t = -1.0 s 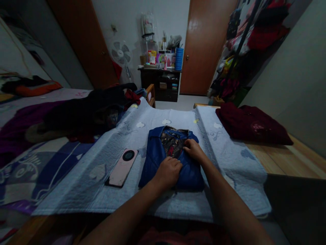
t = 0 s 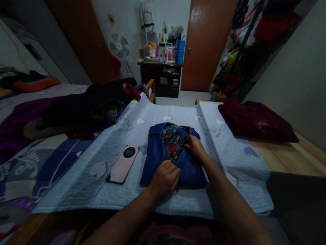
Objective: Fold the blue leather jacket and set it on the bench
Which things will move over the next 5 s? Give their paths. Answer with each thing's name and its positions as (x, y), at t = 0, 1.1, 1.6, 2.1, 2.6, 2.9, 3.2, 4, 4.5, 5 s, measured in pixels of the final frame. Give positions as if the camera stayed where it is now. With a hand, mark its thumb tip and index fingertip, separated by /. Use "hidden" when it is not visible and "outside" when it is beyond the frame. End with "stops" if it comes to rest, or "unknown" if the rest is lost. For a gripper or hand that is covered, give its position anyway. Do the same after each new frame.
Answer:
left hand: (179, 174)/(181, 174) (178, 177)/(182, 174) (178, 177)/(182, 173) (179, 175)/(183, 172) (163, 147)/(164, 143) (166, 147)/(161, 137) (163, 147)/(162, 136) (167, 154)/(170, 146) (172, 159)/(170, 148) (173, 163)/(171, 149)
right hand: (186, 145)/(188, 142) (180, 156)/(185, 143) (184, 149)/(187, 143) (191, 144)/(188, 143) (169, 153)/(166, 142) (175, 159)/(174, 145) (173, 153)/(170, 146) (184, 160)/(180, 151) (189, 156)/(184, 157) (189, 159)/(188, 160)

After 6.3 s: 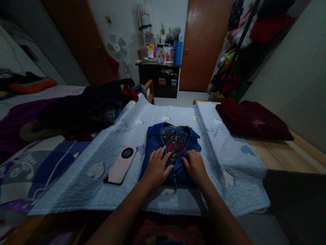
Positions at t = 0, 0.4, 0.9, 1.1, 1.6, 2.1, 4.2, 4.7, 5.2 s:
blue leather jacket: (172, 154) (172, 153) (170, 154) (170, 155) (170, 155) (170, 154) (265, 105) (257, 114) (250, 118)
left hand: (171, 165)/(172, 154) (171, 165)/(171, 154) (154, 153)/(153, 146) (153, 155)/(147, 146) (158, 155)/(153, 148) (160, 155)/(158, 147) (257, 97)/(253, 91) (253, 109)/(245, 101) (246, 108)/(233, 101)
right hand: (183, 157)/(183, 157) (184, 156)/(184, 145) (190, 155)/(194, 145) (189, 155)/(198, 147) (188, 156)/(188, 149) (187, 155)/(188, 147) (289, 100)/(287, 98) (281, 108)/(283, 104) (280, 109)/(292, 107)

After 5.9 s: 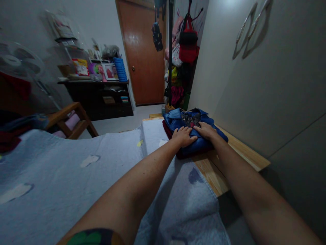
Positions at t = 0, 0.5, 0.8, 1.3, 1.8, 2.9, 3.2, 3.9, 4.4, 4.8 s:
blue leather jacket: (196, 129) (193, 130) (192, 129) (188, 132) stops
left hand: (198, 137)/(194, 130) (184, 146)/(181, 134) (145, 185)/(145, 166) outside/(82, 233) outside/(78, 238) outside/(78, 236) outside/(78, 237) outside/(75, 240) outside/(63, 240) outside
right hand: (193, 126)/(198, 123) (193, 126)/(198, 123) (197, 121)/(201, 119) (128, 168)/(126, 165) (122, 168)/(122, 165) (124, 160)/(126, 163) (124, 165)/(126, 155) (111, 204)/(117, 186) (106, 208)/(115, 190) (106, 208)/(114, 190)

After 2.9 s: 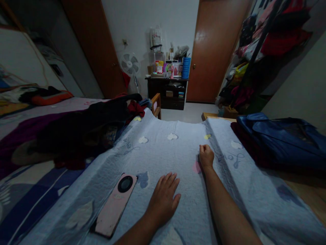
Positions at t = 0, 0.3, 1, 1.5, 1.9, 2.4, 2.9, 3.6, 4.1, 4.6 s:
denim shirt with floral patches: (108, 135) (108, 135) (108, 135) (108, 135) (108, 135) (107, 133) (110, 132) (127, 128) (135, 132) (136, 133)
left hand: (177, 195)/(180, 180) (178, 195)/(180, 180) (180, 196)/(180, 181) (173, 188)/(175, 177) (127, 141)/(132, 136) (94, 141)/(97, 138) (105, 138)/(104, 139) (141, 147)/(143, 148) (123, 145)/(131, 134) (116, 142)/(112, 126)
right hand: (201, 146)/(200, 149) (200, 149)/(200, 142) (192, 172)/(194, 162) (190, 173)/(193, 164) (191, 173)/(193, 164) (191, 174)/(193, 165) (191, 174)/(193, 165) (167, 170)/(168, 153) (139, 145)/(139, 146) (151, 144)/(150, 145)

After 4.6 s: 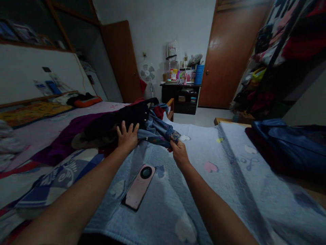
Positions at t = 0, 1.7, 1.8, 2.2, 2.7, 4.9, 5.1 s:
denim shirt with floral patches: (157, 131) hidden hidden (192, 155) (194, 157) (197, 167) (197, 168)
left hand: (140, 138)/(138, 125) (152, 136)/(157, 129) (159, 139)/(163, 132) (184, 141)/(169, 135) (182, 138)/(173, 133) unknown

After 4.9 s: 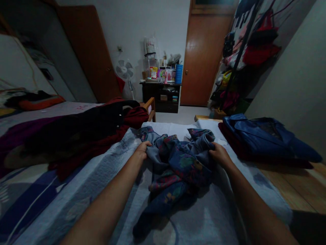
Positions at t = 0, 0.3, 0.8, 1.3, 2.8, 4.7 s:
denim shirt with floral patches: (177, 165) (175, 167) (171, 177) (171, 177) (185, 179) (179, 174)
right hand: (211, 152)/(206, 146) (202, 136)/(197, 132) (196, 142)/(202, 135) (192, 163)/(197, 155) (197, 154)/(197, 145) (194, 138)/(194, 134)

